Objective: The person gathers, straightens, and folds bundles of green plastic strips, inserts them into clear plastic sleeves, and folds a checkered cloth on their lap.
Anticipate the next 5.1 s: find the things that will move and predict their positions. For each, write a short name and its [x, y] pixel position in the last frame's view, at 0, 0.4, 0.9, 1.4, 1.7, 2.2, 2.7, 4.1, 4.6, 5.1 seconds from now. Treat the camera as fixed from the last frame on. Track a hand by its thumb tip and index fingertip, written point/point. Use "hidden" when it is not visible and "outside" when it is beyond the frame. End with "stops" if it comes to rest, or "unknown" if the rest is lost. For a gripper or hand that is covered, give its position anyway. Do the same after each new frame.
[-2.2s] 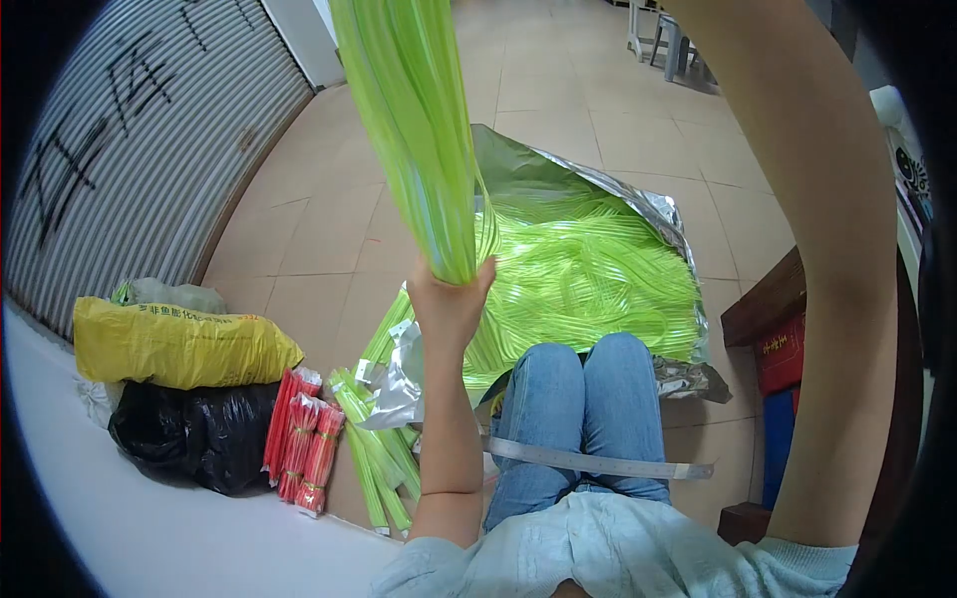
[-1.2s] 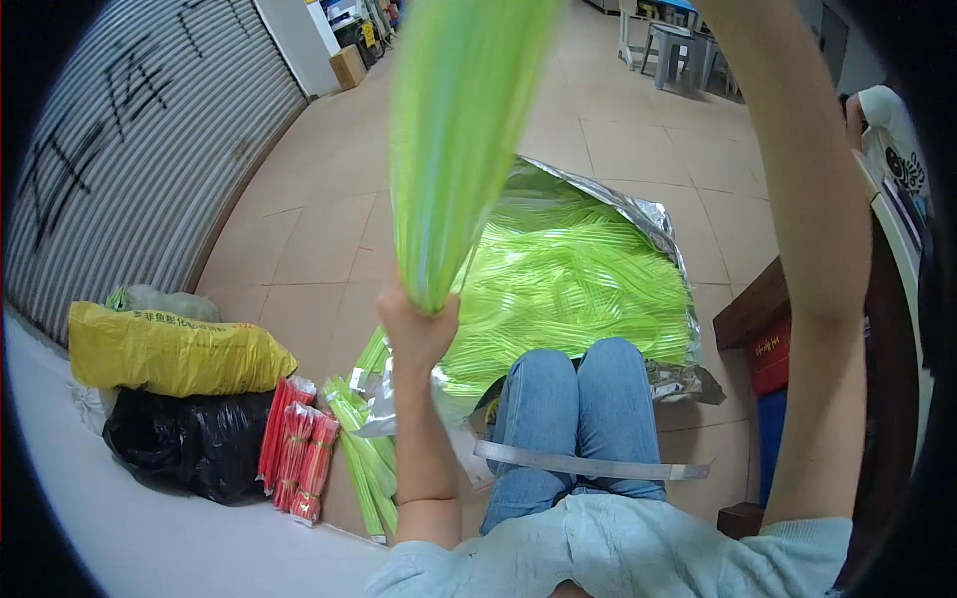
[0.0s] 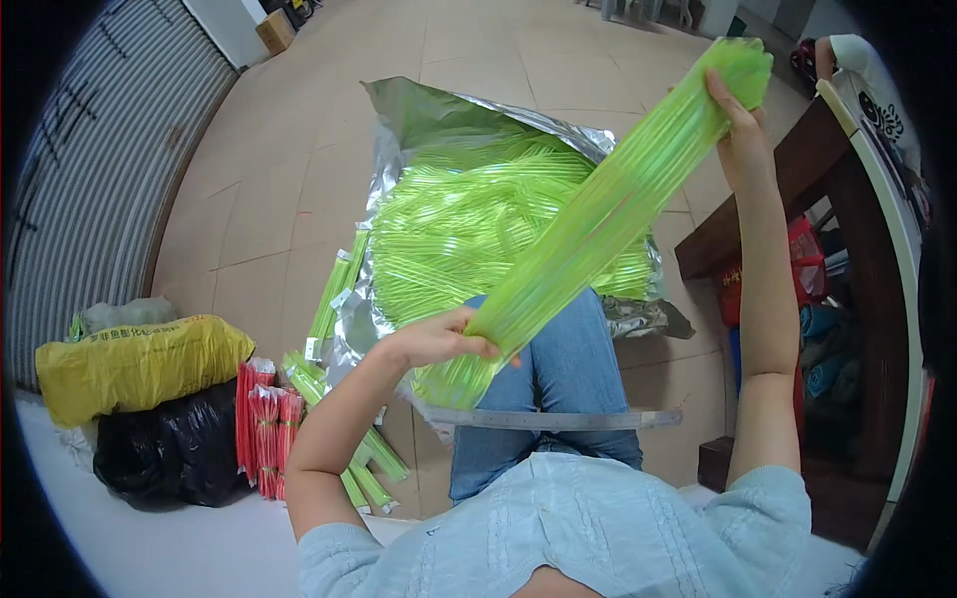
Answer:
bundle of green plastic strips: [591, 232] [519, 266] [309, 290] [308, 204] [474, 185] [515, 287] [553, 354] [514, 286] [483, 306] [507, 303]
steel ruler: [553, 420] [553, 420] [508, 432] [485, 184] [507, 178] hidden hidden [509, 346] hidden hidden
left hand: [504, 354]/[517, 346] [451, 386]/[473, 349] [246, 235]/[282, 191] [230, 110]/[275, 70] [443, 56]/[466, 37] [521, 169]/[529, 175] [555, 275]/[551, 262] [490, 351]/[502, 322] [508, 356]/[522, 332] [536, 399]/[551, 387]
right hand: [713, 77]/[701, 69] [620, 93]/[616, 94] [533, 437]/[545, 427] [518, 276]/[517, 278] [521, 243]/[522, 249] [510, 353]/[503, 349] [507, 215]/[529, 153] [542, 407]/[544, 329] [523, 443]/[512, 395] [502, 321]/[490, 318]

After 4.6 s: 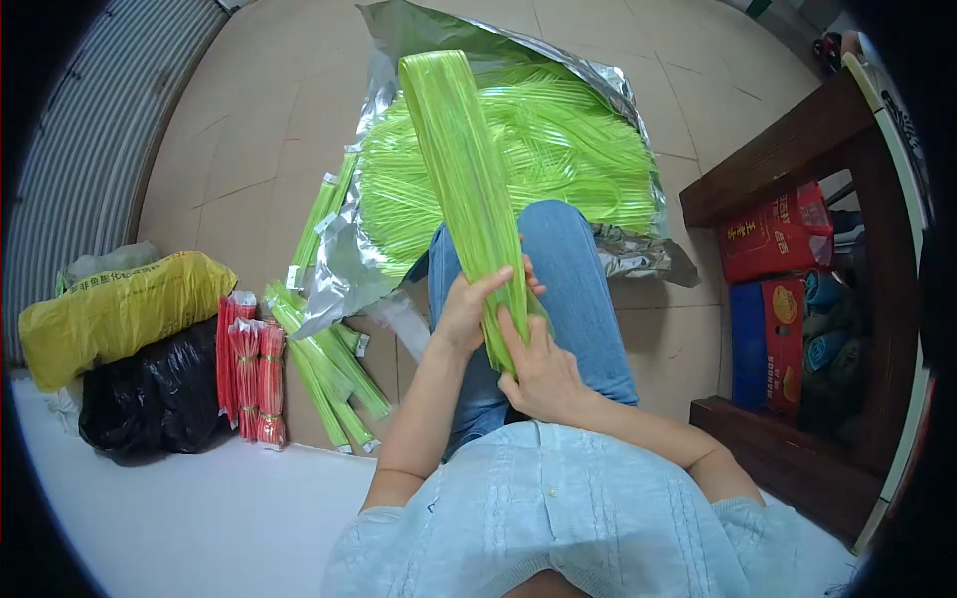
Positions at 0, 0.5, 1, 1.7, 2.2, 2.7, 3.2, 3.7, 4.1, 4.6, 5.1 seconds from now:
bundle of green plastic strips: [476, 209] [504, 207] [496, 201] [441, 209] [429, 234] [422, 231] [417, 233] [426, 228] stops
left hand: [502, 267]/[519, 243] [532, 322]/[549, 312] [511, 337]/[516, 309] [472, 197]/[445, 182] [439, 232]/[454, 206] [403, 227]/[450, 210] [436, 266]/[448, 209] [427, 234]/[454, 217] [442, 255]/[452, 222] [444, 251]/[455, 218] [416, 257]/[453, 226]
right hand: [514, 374]/[505, 315] [497, 224]/[483, 225] [489, 228]/[478, 233] [465, 297]/[467, 275] [492, 295]/[492, 277] [458, 338]/[457, 273] [482, 316]/[458, 269] [465, 340]/[454, 296] [483, 305]/[493, 292] [452, 324]/[464, 312] [454, 311]/[446, 318]

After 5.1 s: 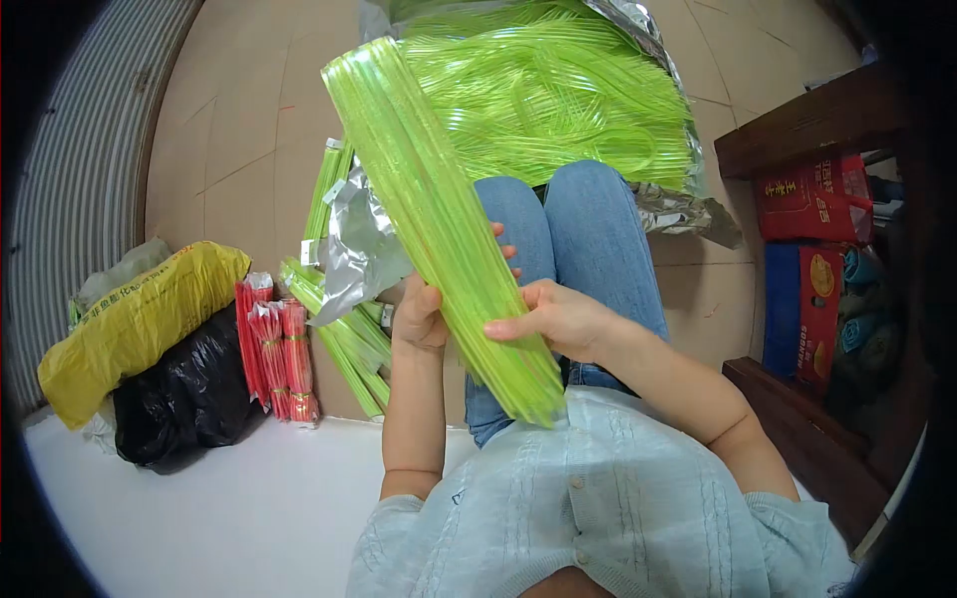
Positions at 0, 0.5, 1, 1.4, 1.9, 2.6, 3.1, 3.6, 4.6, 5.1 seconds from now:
bundle of green plastic strips: [446, 232] [454, 220] [443, 220] [445, 213] [521, 171] [528, 141] [496, 183] [474, 201] [441, 230] [439, 229]
clear plastic sleeve: hidden hidden hidden hidden hidden hidden [435, 259] [269, 127] [294, 21] [304, 13]
left hand: [437, 271]/[478, 218] [457, 250]/[473, 231] [472, 264]/[488, 229] [517, 324]/[501, 281] [421, 301]/[419, 289] [436, 320]/[433, 323] [460, 285]/[470, 284] [306, 125]/[319, 131] [359, 56]/[367, 28] [318, 33]/[352, 47]
right hand: [487, 325]/[478, 325] [551, 302]/[525, 304] [488, 340]/[499, 322] [451, 278]/[477, 196] [510, 225]/[504, 215] [517, 221]/[516, 215] [507, 263]/[494, 256] [498, 304]/[488, 299] [490, 326]/[478, 322] [489, 326]/[475, 321]

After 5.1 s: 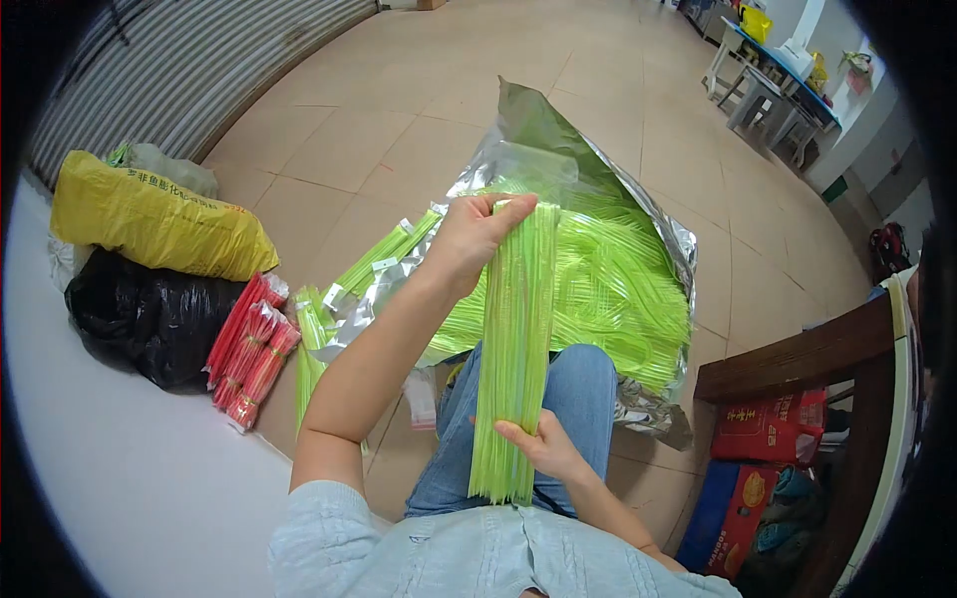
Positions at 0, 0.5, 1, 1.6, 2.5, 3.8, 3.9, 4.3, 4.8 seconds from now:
bundle of green plastic strips: [516, 347] [517, 346] [514, 348] [502, 345] [424, 286] [460, 262] [448, 248] [515, 341] [516, 383]
steel ruler: hidden hidden hidden hidden [536, 406] [546, 366] [544, 373] [522, 487] [546, 483]
clear plastic sleeve: [531, 176] [530, 195] [521, 202] [508, 212] [392, 256] [464, 270] [452, 256] [516, 351] [517, 389]
left hand: [534, 198]/[538, 216] [525, 205]/[529, 217] [520, 243]/[517, 255] [528, 233]/[526, 232] [465, 318]/[466, 310] [528, 365]/[523, 353] [506, 347]/[502, 334] [522, 387]/[523, 380] [539, 454]/[548, 464]
right hand: [499, 425]/[487, 419] [501, 423]/[492, 419] [497, 424]/[489, 419] [491, 436]/[485, 430] [548, 415]/[535, 422] [580, 400]/[566, 410] [599, 428]/[585, 435] [636, 523]/[632, 533] [557, 498]/[548, 486]

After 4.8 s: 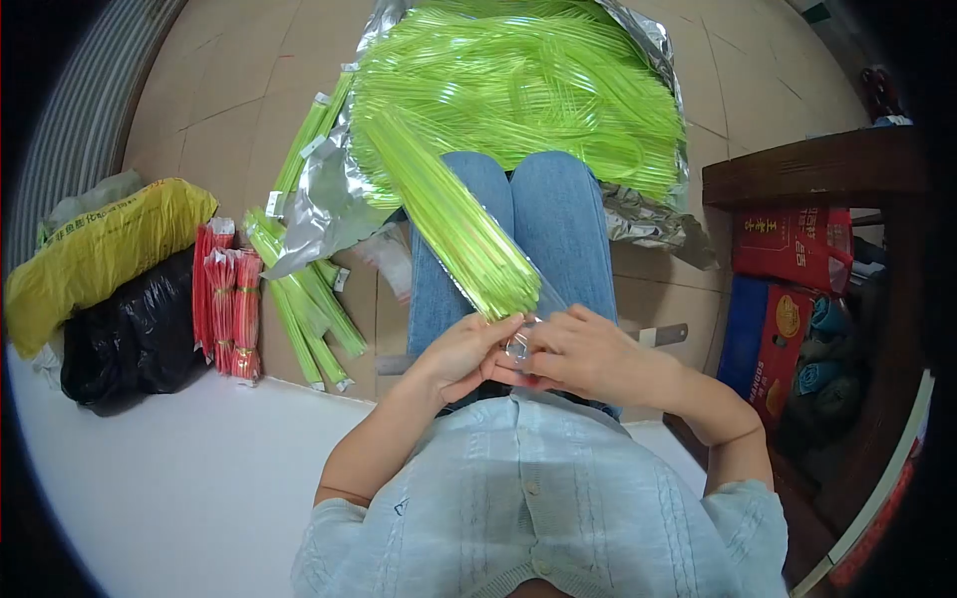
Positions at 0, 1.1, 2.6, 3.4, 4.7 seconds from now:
clear plastic sleeve: [461, 232] [473, 223] [466, 210] [462, 218] hidden
left hand: [518, 314]/[536, 322] [550, 298]/[567, 299] [458, 337]/[450, 335] [467, 352]/[435, 306] [463, 318]/[473, 285]
right hand: [554, 374]/[536, 362] [722, 324]/[722, 306] [525, 325]/[527, 331] [511, 297]/[499, 303] unknown

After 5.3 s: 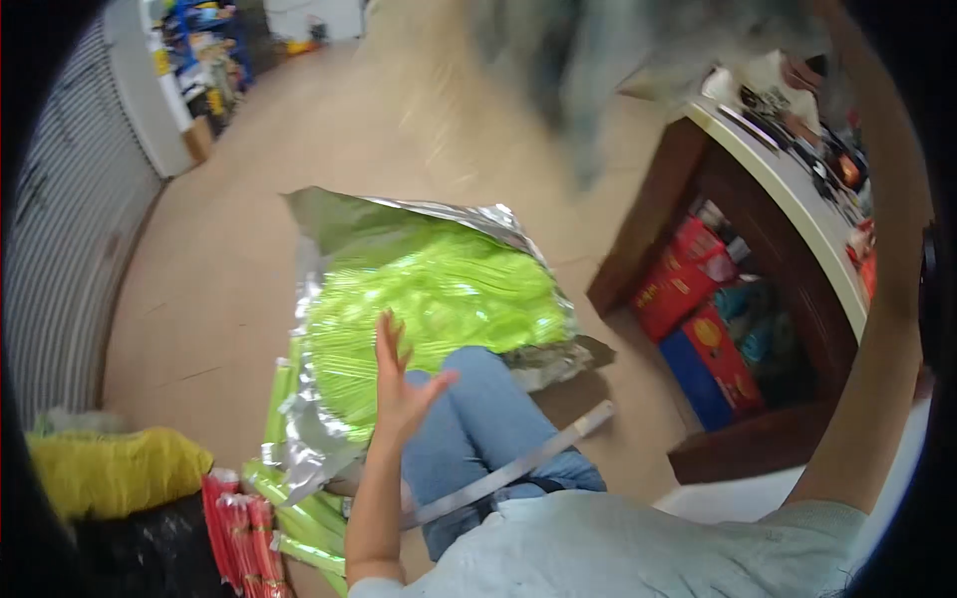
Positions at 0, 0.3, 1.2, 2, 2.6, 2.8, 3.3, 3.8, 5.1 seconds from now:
blue and white checkered cloth: [576, 67] [354, 208] [446, 394] [272, 350] [117, 284] [123, 323] [140, 373] hidden [445, 416]
left hand: [458, 379]/[381, 314] [297, 313]/[215, 292] [402, 437]/[389, 407] unknown
right hand: [764, 79]/[752, 49] [432, 93]/[420, 66] [497, 368]/[488, 338] unknown

